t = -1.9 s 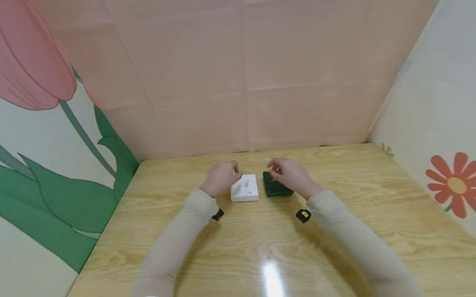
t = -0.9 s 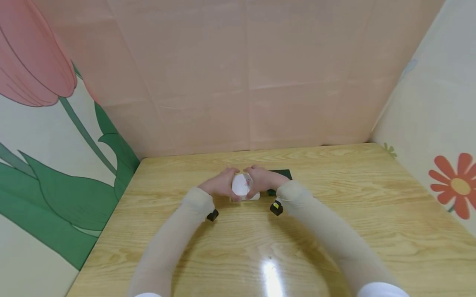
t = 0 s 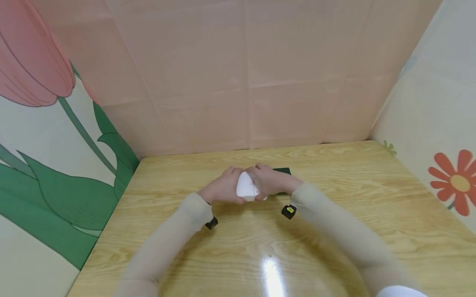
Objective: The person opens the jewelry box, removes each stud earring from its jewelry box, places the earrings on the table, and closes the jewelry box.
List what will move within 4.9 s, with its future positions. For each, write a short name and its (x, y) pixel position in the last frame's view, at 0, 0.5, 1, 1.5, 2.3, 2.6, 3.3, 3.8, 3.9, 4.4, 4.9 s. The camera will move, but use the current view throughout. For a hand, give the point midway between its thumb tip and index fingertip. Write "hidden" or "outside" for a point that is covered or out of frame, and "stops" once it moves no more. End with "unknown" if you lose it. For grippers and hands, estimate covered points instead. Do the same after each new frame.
white jewelry box lid with pink print: (249, 186) (265, 208) (266, 213) (266, 212) (266, 212) (266, 212) (267, 212) (266, 212) (266, 211) (267, 208) (288, 167)
white jewelry box base with black insert: (250, 193) (266, 216) (268, 221) stops
left hand: (254, 188) (270, 212) (270, 216) (261, 217) stops
right hand: (259, 187) (275, 211) (276, 216) (276, 215) (276, 215) (269, 214) (266, 217) (266, 216) (266, 216) (266, 213) (291, 169)

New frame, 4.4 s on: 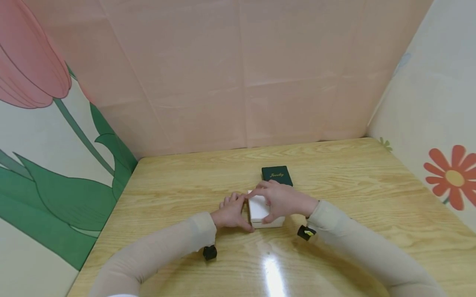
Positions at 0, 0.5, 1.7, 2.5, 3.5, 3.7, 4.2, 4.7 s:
white jewelry box lid with pink print: (264, 205) (285, 164) (312, 167) stops
right hand: (263, 210) (288, 167) (313, 166) (301, 156) (280, 205) (278, 206) stops

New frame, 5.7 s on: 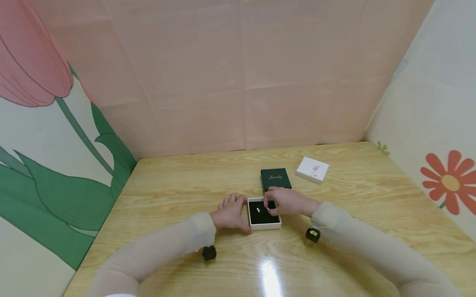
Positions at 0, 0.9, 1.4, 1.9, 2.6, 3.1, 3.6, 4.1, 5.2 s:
small stud earring: (268, 209) (268, 209) (268, 208) (269, 208) (269, 209) (268, 209) (268, 208) (273, 201) (290, 205)
right hand: (277, 210) (277, 211) (277, 211) (277, 210) (277, 211) (277, 211) (278, 210) (282, 203) (300, 207)

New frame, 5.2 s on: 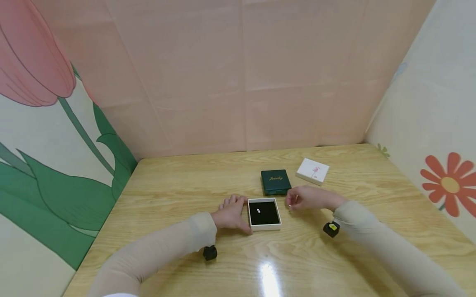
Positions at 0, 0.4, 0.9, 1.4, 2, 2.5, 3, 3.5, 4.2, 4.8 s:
right hand: (300, 208) (299, 208) (300, 208) (299, 209) (297, 203) (269, 200) (267, 211) stops

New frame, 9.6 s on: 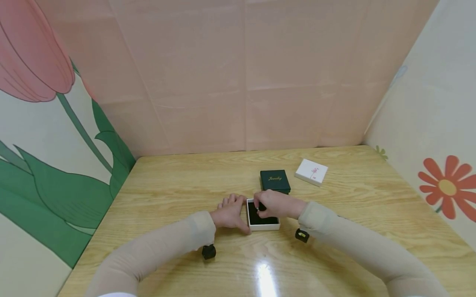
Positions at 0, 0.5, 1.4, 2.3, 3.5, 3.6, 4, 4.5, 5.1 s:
small stud earring: (258, 210) (258, 210) (278, 190) (294, 204) stops
right hand: (266, 211) (266, 211) (285, 191) (305, 206) (303, 207) (302, 207) (302, 207) (309, 181) (313, 165)

